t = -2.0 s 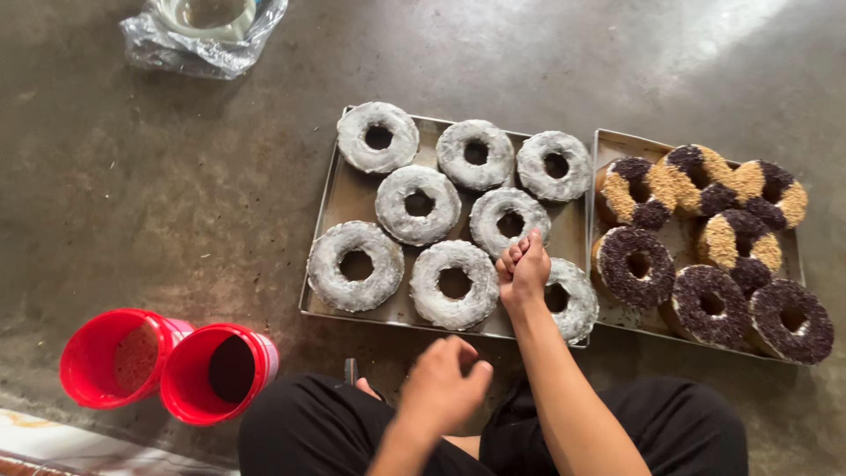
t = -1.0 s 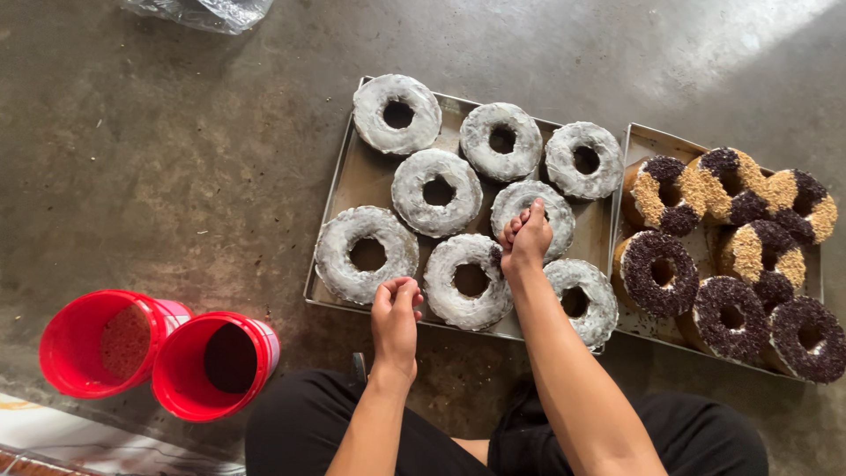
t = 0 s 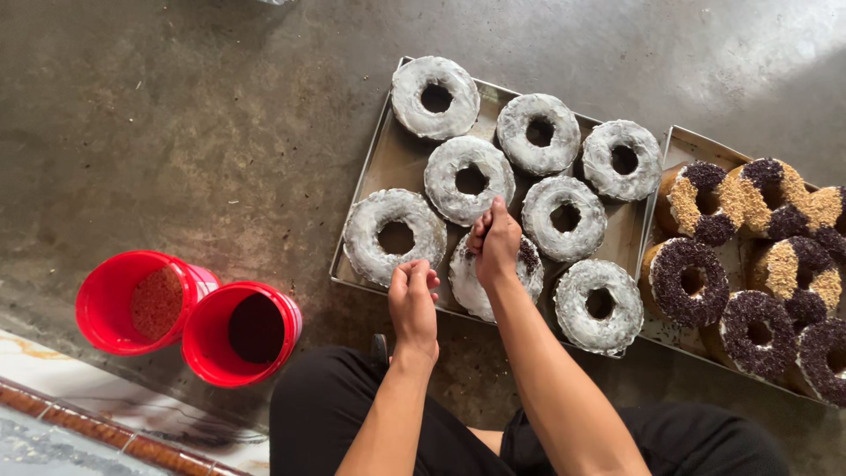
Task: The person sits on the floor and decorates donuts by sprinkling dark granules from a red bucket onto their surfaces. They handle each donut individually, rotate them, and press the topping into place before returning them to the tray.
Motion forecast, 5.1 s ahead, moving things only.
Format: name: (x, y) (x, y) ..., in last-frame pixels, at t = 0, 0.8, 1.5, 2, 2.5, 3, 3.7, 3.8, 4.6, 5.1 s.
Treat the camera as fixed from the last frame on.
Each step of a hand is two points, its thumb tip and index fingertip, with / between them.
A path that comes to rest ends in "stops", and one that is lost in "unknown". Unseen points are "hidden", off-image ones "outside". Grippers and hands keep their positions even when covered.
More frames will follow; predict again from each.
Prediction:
red bucket of dark chocolate sprinkles: (242, 333) (242, 333) (242, 333) (249, 308) (280, 288) (325, 293) (351, 299) (344, 296) (317, 296) (324, 287)
left hand: (421, 262)/(428, 266) (415, 264)/(420, 266) (419, 261)/(422, 262) (225, 329)/(183, 315) (251, 326)/(212, 312) (295, 329)/(262, 313) (319, 322)/(290, 308) (316, 319)/(289, 305) (288, 328)/(251, 317) (296, 314)/(260, 300)
right hand: (499, 197)/(490, 221) (525, 254)/(517, 283) (557, 233)/(550, 261) (501, 224)/(512, 252) (267, 287)/(279, 289) (300, 312)/(303, 305) (320, 271)/(336, 275) (332, 262)/(338, 264) (582, 251)/(565, 275) (524, 241)/(512, 267)

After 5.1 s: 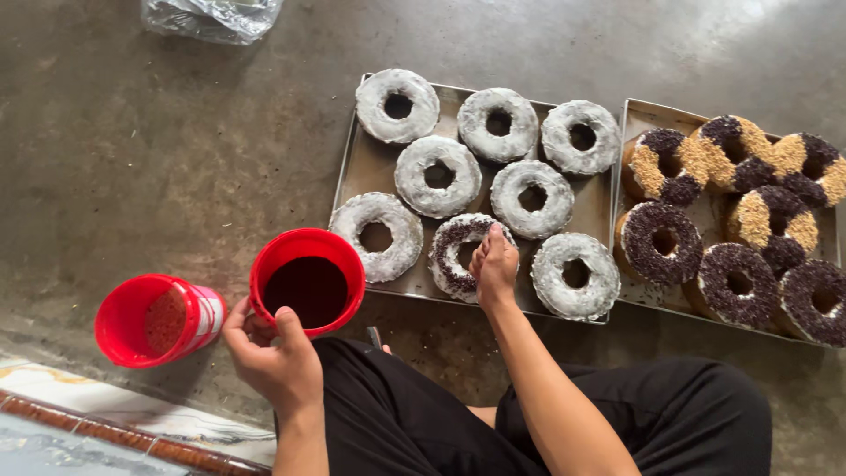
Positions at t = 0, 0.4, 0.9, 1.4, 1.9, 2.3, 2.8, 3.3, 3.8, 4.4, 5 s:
red bucket of dark chocolate sprinkles: (307, 283) (306, 276) (305, 274) (301, 278) (302, 277) (308, 274) (307, 277) (320, 278) (324, 281) (330, 286) (324, 276)
left hand: (283, 309)/(251, 300) (284, 300)/(256, 291) (282, 299)/(254, 289) (278, 302)/(249, 292) (281, 299)/(253, 288) (285, 298)/(258, 285) (283, 301)/(255, 288) (294, 299)/(266, 284) (294, 306)/(268, 287) (300, 304)/(276, 287) (298, 297)/(273, 281)
right hand: (498, 226)/(492, 251) (474, 207)/(467, 232) (505, 171)/(495, 197) (536, 209)/(526, 234) (473, 231)/(468, 256) (449, 205)/(448, 230) (497, 231)/(495, 254) (493, 206)/(496, 228) (310, 302)/(316, 297) (310, 258)/(324, 274) (531, 183)/(522, 207)

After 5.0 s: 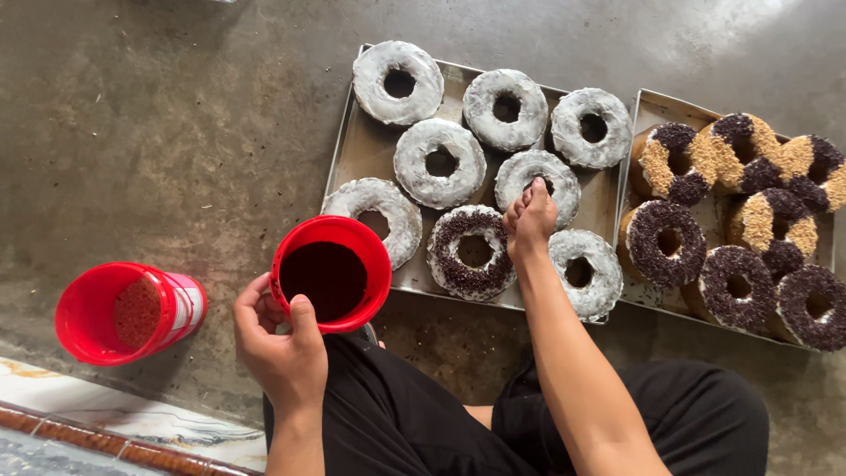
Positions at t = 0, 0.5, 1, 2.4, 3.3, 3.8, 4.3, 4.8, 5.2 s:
red bucket of dark chocolate sprinkles: (330, 275) (334, 271) (334, 270) (328, 276) (333, 273) (331, 271) (329, 272) (329, 290) (332, 298)
left hand: (300, 296)/(273, 278) (304, 291)/(276, 273) (305, 290)/(278, 272) (297, 298)/(272, 278) (302, 293)/(275, 275) (301, 291)/(274, 273) (297, 295)/(270, 277) (295, 314)/(265, 295) (298, 320)/(267, 303)
right hand: (542, 179)/(530, 203) (534, 167)/(521, 190) (489, 164)/(482, 189) (525, 223)/(517, 247) (529, 175)/(516, 199) (475, 178)/(471, 206) (456, 210)/(460, 231) (484, 244)/(480, 262) (476, 249)/(459, 249)

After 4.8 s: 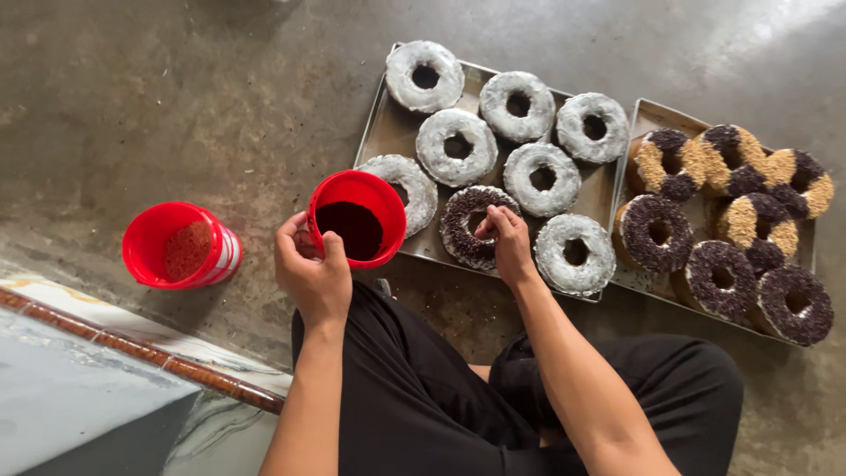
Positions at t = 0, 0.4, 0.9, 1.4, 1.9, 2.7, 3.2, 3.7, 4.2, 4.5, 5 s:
red bucket of dark chocolate sprinkles: (357, 221) (359, 228) (303, 237) (273, 282) stops
left hand: (328, 234)/(305, 216) (330, 240)/(306, 223) (274, 256)/(246, 249) (269, 310)/(239, 320) (342, 210)/(302, 195) (379, 195)/(352, 186) (378, 195)/(355, 188) stops
right hand: (493, 209)/(488, 225) (486, 211)/(471, 212) (472, 232)/(477, 192) (457, 282)/(470, 240) (444, 264)/(457, 224) (442, 264)/(457, 224) (463, 284)/(478, 244) (445, 270)/(458, 227) (465, 227)/(488, 193) (483, 217)/(512, 190) (447, 232)/(468, 197)

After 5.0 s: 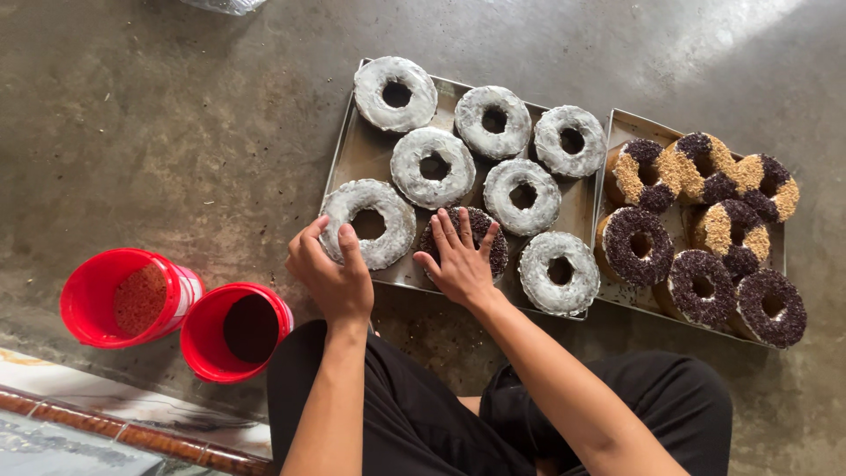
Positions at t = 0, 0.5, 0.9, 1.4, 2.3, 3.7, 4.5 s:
left hand: (348, 229)/(325, 220) (348, 230)/(326, 222) (348, 231)/(326, 222) (347, 230)/(328, 222) (344, 232)/(327, 225) (344, 231)/(327, 224) (361, 233)/(342, 222)
right hand: (420, 254)/(439, 215) (461, 251)/(487, 218) (468, 259)/(495, 225) (425, 251)/(450, 211) (450, 300)/(481, 259) (459, 286)/(493, 252) (437, 251)/(469, 216)

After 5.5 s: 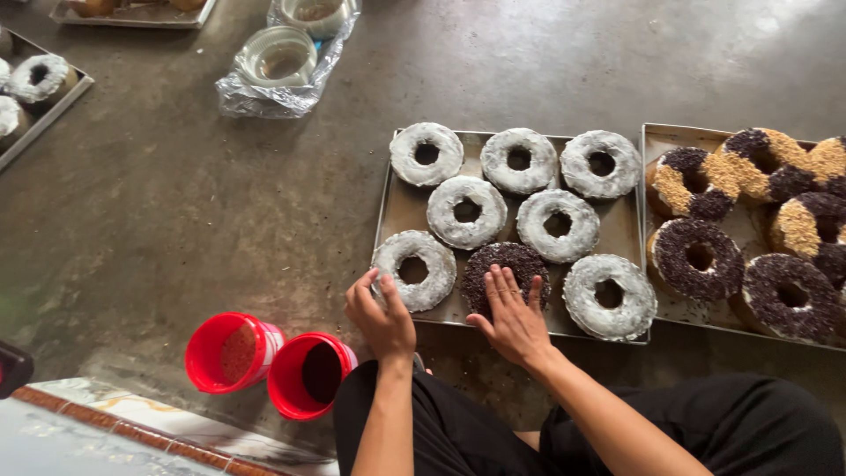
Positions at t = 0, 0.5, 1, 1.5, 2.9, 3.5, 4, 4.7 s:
right hand: (470, 317)/(492, 271) (481, 345)/(500, 299) (494, 345)/(516, 301) (476, 349)/(498, 302) (498, 321)/(527, 279) (456, 343)/(470, 293) (469, 292)/(489, 248) (486, 339)/(517, 295)

